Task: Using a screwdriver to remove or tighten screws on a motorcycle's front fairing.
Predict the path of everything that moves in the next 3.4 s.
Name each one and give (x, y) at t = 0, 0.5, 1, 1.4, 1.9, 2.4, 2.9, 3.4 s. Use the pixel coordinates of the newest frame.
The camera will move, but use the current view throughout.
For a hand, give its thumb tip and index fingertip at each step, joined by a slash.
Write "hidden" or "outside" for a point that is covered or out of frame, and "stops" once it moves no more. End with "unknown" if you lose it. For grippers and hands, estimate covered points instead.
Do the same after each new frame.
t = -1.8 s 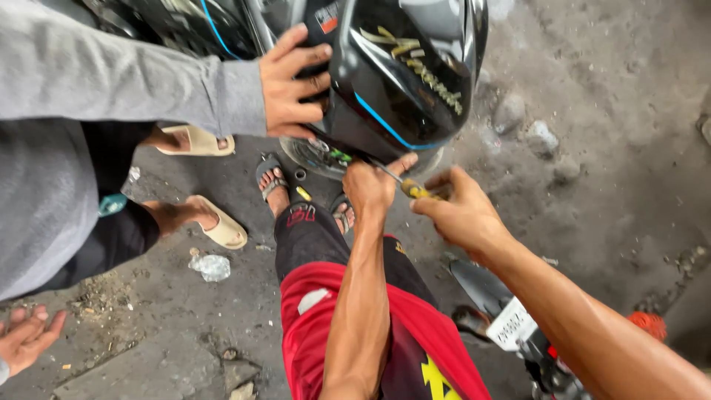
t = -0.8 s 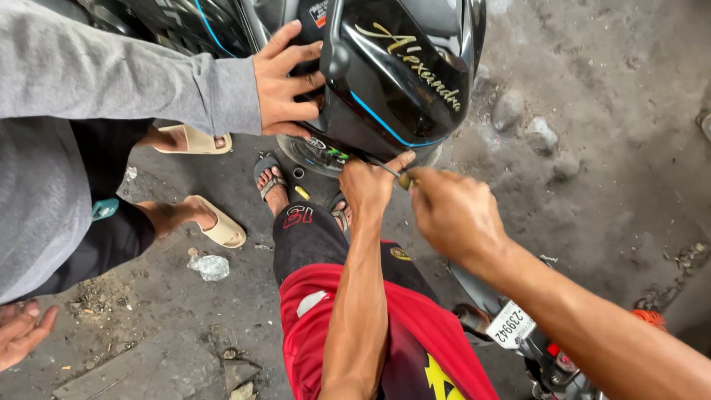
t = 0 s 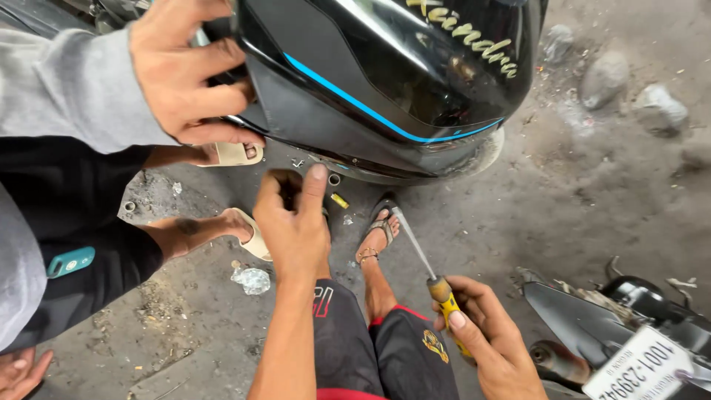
yellow-handled screwdriver: (435, 282) (487, 188) (485, 175) (480, 183) (468, 189) (468, 186) (454, 189) (450, 173)
left hand: (316, 169)/(305, 192) (301, 143)/(301, 170) (294, 147)/(292, 155) (279, 141)/(262, 158) (277, 136)/(215, 115) (271, 127)/(180, 30) (267, 134)/(217, 64) (257, 125)/(206, 67)
right hand: (455, 317)/(446, 282) (429, 192)/(447, 210) (422, 175)/(445, 196) (410, 180)/(438, 199) (403, 177)/(429, 200) (402, 174)/(429, 197) (366, 170)/(432, 176) (368, 170)/(426, 181)

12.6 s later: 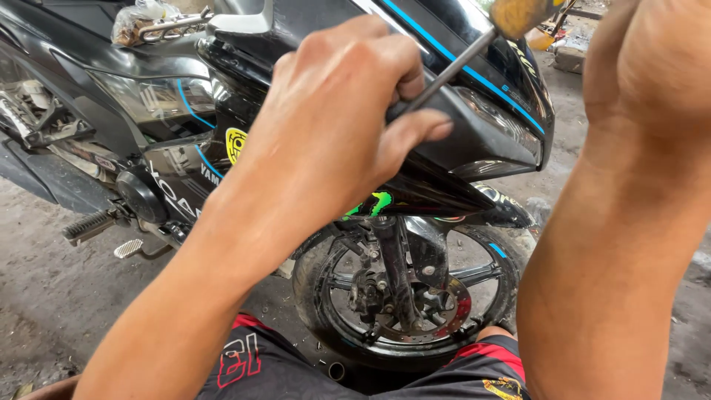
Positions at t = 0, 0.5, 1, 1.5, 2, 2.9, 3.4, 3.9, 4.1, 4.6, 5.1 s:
yellow-handled screwdriver: hidden hidden (609, 84) (554, 200) (503, 234) (513, 239) (511, 255) (502, 288) (493, 276) (485, 229) (472, 255)
small metal screw: hidden hidden (356, 179) (321, 180) (274, 104) outside (133, 18) outside outside (75, 38) (58, 89)
left hand: (434, 132)/(396, 107) (389, 128)/(369, 144) (373, 169)/(352, 173) (310, 186)/(302, 187) outside/(185, 36) outside outside/(123, 75) outside/(151, 31) outside/(138, 15) (51, 32)/(97, 66) unknown

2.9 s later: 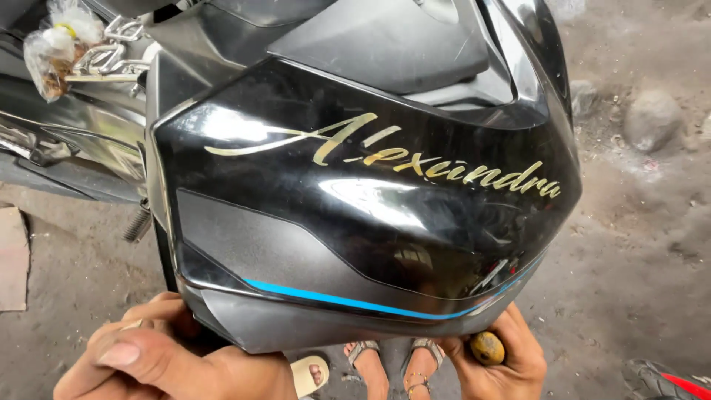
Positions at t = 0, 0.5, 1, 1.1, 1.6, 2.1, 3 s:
yellow-handled screwdriver: (485, 348) (485, 346) (479, 352) (471, 348) (460, 351) (452, 346) (449, 352)
small metal screw: (132, 324) (123, 345) (116, 346) (103, 342) (86, 343) (89, 326) (93, 308)
left hand: (109, 345)/(134, 338) (108, 363)/(144, 370) (108, 365)/(147, 360) (95, 358)/(130, 355) (75, 368)/(114, 343) unknown
right hand: (435, 325)/(456, 320) (430, 329)/(451, 319) (419, 343)/(444, 303) (409, 336)/(444, 302) (404, 322)/(443, 319) (389, 322)/(449, 330) (382, 324)/(481, 319)

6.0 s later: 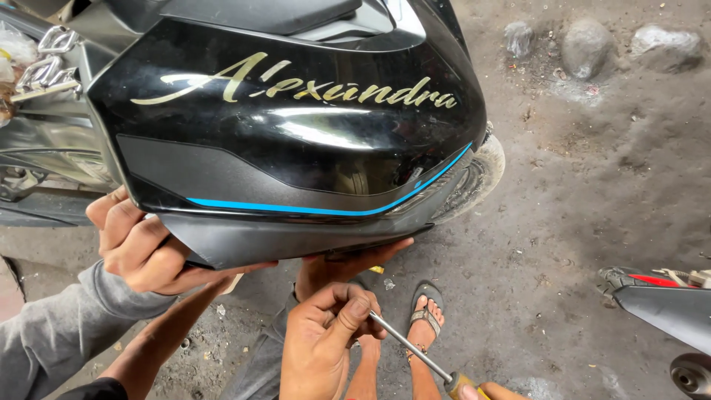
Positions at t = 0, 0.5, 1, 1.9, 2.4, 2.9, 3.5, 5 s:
yellow-handled screwdriver: hidden hidden (417, 368) (401, 354) (391, 345) (399, 353) (385, 357) (379, 355)
small metal screw: (369, 312) (342, 282) (345, 270) (342, 260) hidden hidden hidden hidden
left hand: (365, 300)/(367, 313) (336, 272)/(357, 285) (352, 276)/(363, 272) (339, 264)/(348, 264) (339, 266)/(353, 264) (345, 264)/(345, 262) (344, 261)/(352, 264) (349, 265)/(338, 265)

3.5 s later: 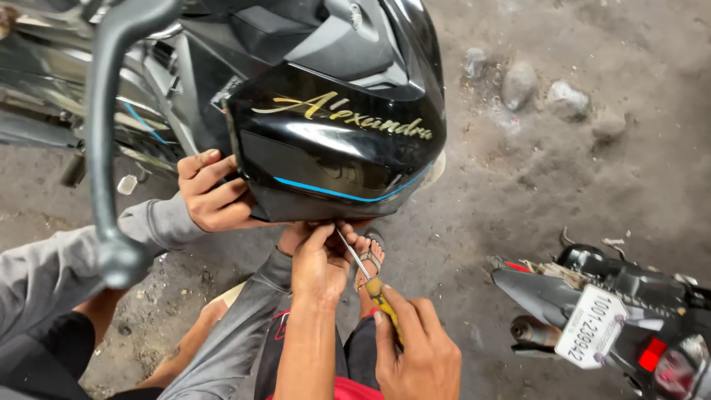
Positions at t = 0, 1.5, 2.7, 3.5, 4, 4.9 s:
right hand: (383, 316)/(386, 287) (372, 329)/(378, 284) (398, 303)/(376, 281) (379, 315)/(379, 281) (372, 325)/(371, 283) (378, 314)/(366, 284)

